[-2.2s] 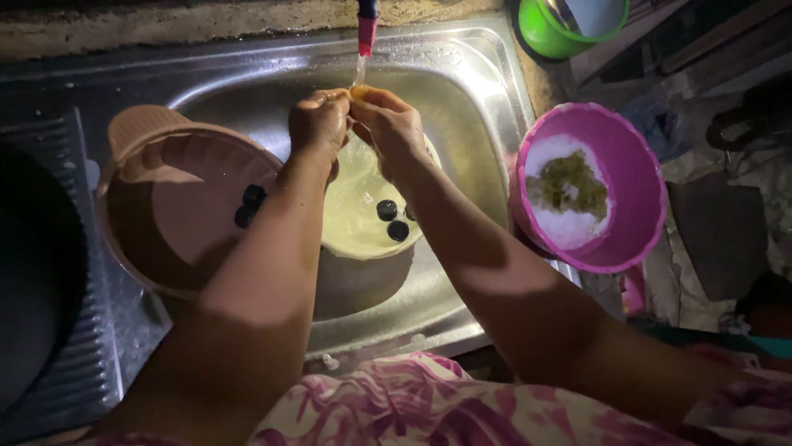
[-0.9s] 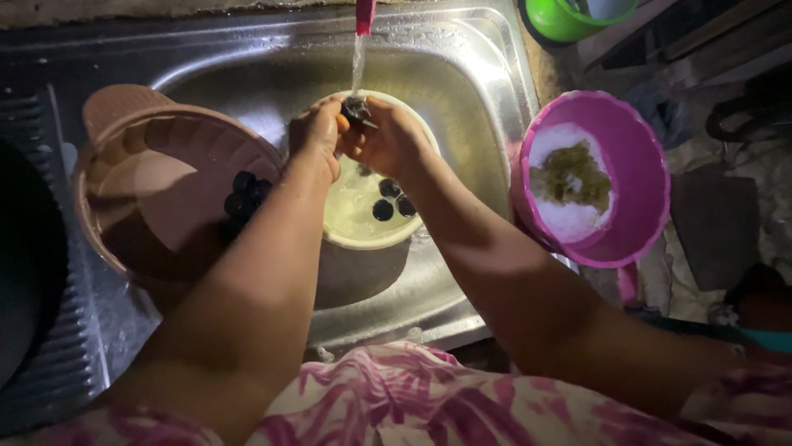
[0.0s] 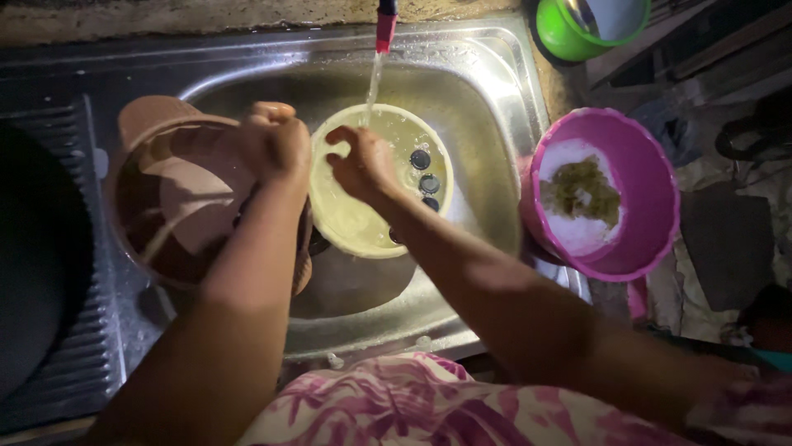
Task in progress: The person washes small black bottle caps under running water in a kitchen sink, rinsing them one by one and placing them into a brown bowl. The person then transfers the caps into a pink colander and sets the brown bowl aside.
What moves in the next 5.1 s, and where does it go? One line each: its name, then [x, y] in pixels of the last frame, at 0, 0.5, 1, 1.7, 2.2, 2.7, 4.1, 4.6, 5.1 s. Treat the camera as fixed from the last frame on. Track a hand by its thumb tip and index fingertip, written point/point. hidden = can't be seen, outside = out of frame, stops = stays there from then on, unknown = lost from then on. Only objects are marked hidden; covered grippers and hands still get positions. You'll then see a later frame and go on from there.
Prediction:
black bottle cap: hidden hidden hidden hidden hidden hidden [435, 166] [397, 144] [355, 120]
black bottle cap: hidden hidden hidden hidden [372, 126] [345, 142] hidden hidden hidden
black bottle cap: hidden [350, 167] [367, 130] hidden hidden hidden hidden hidden hidden
left hand: [288, 116]/[288, 111] [340, 169]/[341, 167] [331, 120]/[339, 127] [303, 69]/[304, 65] [353, 119]/[358, 129] [316, 101]/[318, 110] [336, 107]/[337, 111] [296, 145]/[292, 142] [344, 117]/[356, 122]
right hand: [328, 163]/[328, 147] [350, 185]/[348, 162] [368, 108]/[358, 119] [309, 166]/[315, 163] [379, 116]/[371, 120] [331, 146]/[339, 133] [348, 136]/[365, 94] [418, 165]/[410, 153] [358, 127]/[359, 108]

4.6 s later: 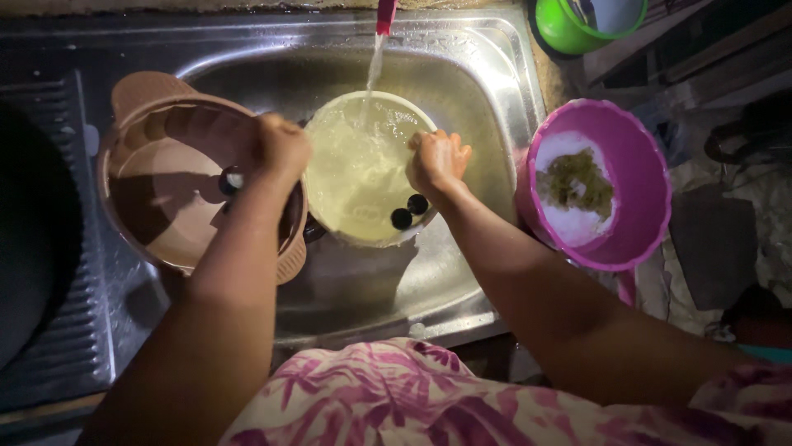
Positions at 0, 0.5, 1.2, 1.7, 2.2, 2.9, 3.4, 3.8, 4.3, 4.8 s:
black bottle cap: [401, 219] [401, 219] [401, 219] [401, 219] [401, 219] [401, 219] [401, 219] [358, 220] [345, 124] [353, 115]
black bottle cap: [418, 204] [418, 204] [418, 204] [418, 204] [418, 204] [354, 91] [315, 114] hidden hidden hidden
black bottle cap: hidden [419, 199] [390, 136] [367, 85] [329, 108] hidden hidden hidden hidden hidden
black bottle cap: [399, 133] [359, 108] hidden hidden hidden hidden hidden hidden hidden hidden
left hand: [297, 133]/[292, 130] [346, 106]/[357, 112] [271, 137]/[257, 127] [343, 76]/[355, 90] [336, 93]/[333, 89] [322, 100]/[324, 101] [325, 109]/[327, 94] [305, 127]/[299, 129] [356, 96]/[353, 103] [353, 85]/[357, 84]
right hand: [418, 156]/[410, 145] [360, 117]/[360, 98] [424, 194]/[413, 185] [379, 87]/[367, 75] [360, 141]/[364, 106] [361, 93]/[362, 70] [355, 121]/[359, 138] [366, 218]/[362, 210] [366, 111]/[357, 105] outside/[428, 10]

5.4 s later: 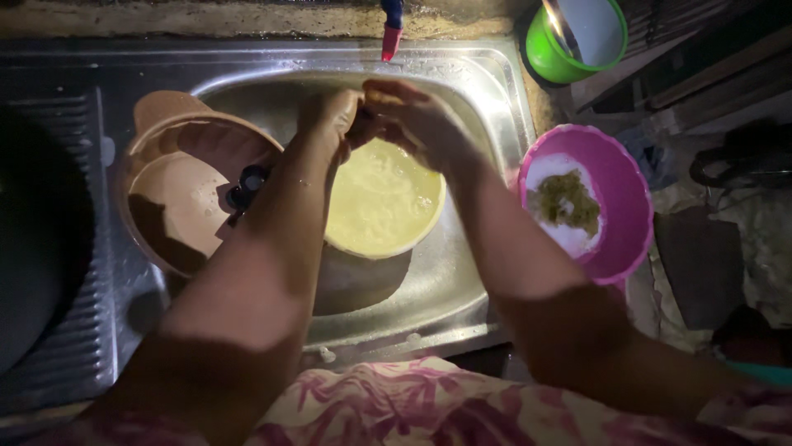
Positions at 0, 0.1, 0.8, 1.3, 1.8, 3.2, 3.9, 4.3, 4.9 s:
brown plastic bowl: [218, 196] [218, 196] [204, 159] [234, 153] [185, 203] outside hidden hidden hidden
left hand: [363, 94]/[363, 103] [350, 103]/[349, 113] [163, 122]/[131, 108] [186, 119]/[160, 112] [190, 124]/[173, 115] outside [188, 97]/[236, 75] [377, 197]/[419, 178] [673, 331]/[691, 292]
right hand: [380, 90]/[370, 89] [365, 99]/[355, 106] [306, 193]/[309, 204] [340, 177]/[350, 158] [297, 150]/[316, 96] [301, 4]/outside [410, 193]/[446, 31] [576, 338]/[662, 224] outside

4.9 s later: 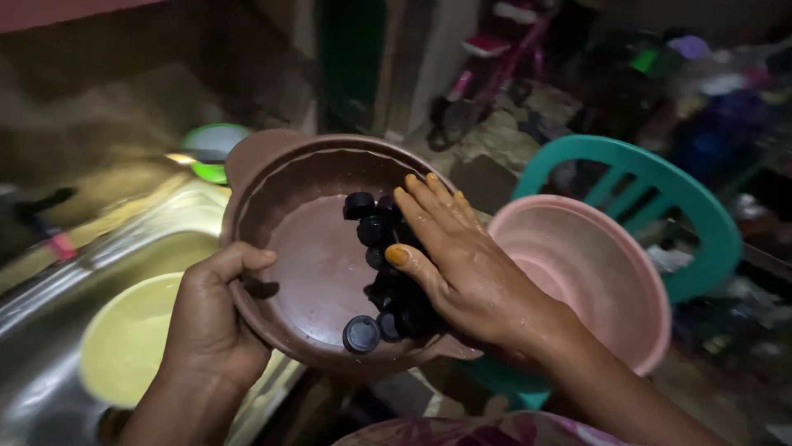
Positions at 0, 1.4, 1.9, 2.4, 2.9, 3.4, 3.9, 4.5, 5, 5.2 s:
brown plastic bowl: [344, 254] [532, 228] [543, 238] [534, 263] [522, 263] [535, 256] [536, 253] [548, 239] [511, 232] [511, 238]
left hand: [266, 253]/[284, 227] [486, 212]/[494, 216] [509, 229]/[513, 237] [503, 253]/[504, 253] [504, 251]/[501, 252] [515, 255]/[507, 264] [514, 256]/[510, 260] [522, 265]/[522, 268] [483, 247]/[484, 249] [483, 250]/[484, 255]
right hand: [396, 256]/[401, 192] [551, 247]/[545, 249] [558, 261]/[555, 253] [572, 263]/[565, 265] [597, 241]/[599, 241] [588, 231]/[593, 227] [583, 231]/[588, 227] [427, 213]/[412, 207] [560, 239]/[562, 233] [554, 273]/[547, 250]

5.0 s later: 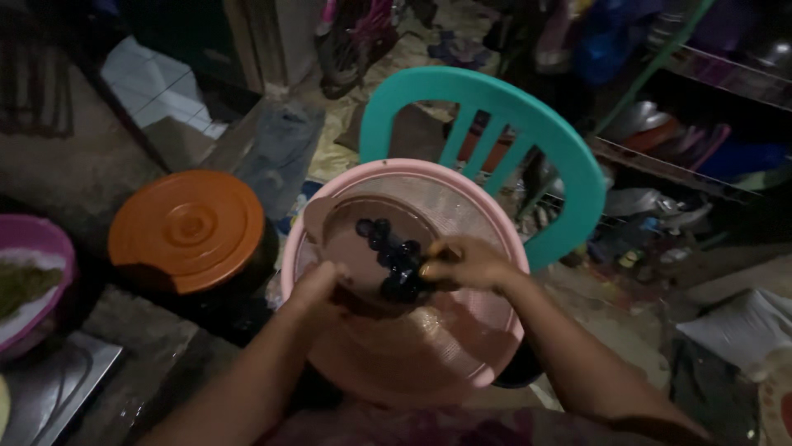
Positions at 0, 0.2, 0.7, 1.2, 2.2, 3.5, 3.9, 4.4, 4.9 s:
brown plastic bowl: [377, 251] [376, 262] [387, 264] [409, 249] [369, 246] [438, 231] [410, 224] [354, 249] [337, 263]
left hand: [344, 269]/[347, 267] [344, 271]/[347, 275] [331, 222]/[338, 249] [333, 225]/[336, 245] [257, 244]/[296, 268] [318, 206]/[333, 223] [308, 210]/[322, 226] [228, 226]/[285, 250] [268, 274]/[280, 269]
right hand: [430, 272]/[435, 257] [418, 322]/[415, 286] [426, 278]/[418, 274] [469, 255]/[457, 257] [400, 299]/[398, 289] [491, 237]/[474, 244] [474, 191]/[456, 200] [381, 268]/[382, 262] [397, 336]/[398, 298]

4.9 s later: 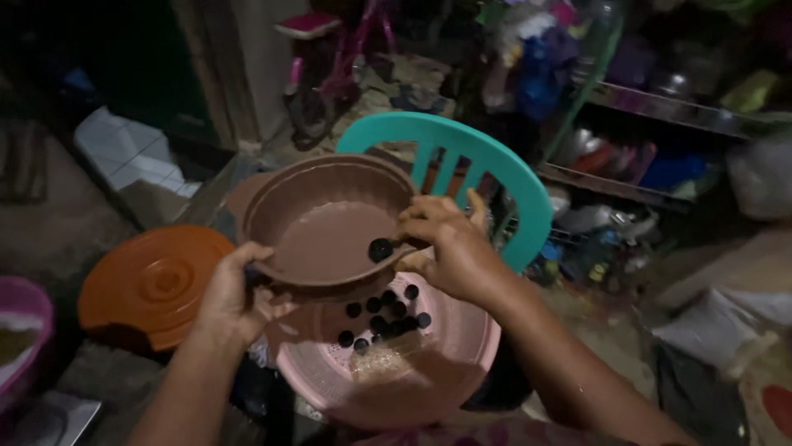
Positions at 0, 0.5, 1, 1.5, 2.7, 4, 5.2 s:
brown plastic bowl: [330, 225] [337, 240] [330, 216] [192, 218] outside hidden hidden
left hand: [269, 245]/[280, 248] [264, 219]/[275, 230] [264, 241]/[282, 230] [115, 273]/[137, 248] outside unknown
right hand: [394, 277]/[390, 244] [378, 280]/[383, 265] [385, 268]/[388, 254] [290, 257]/[283, 239] outside unknown

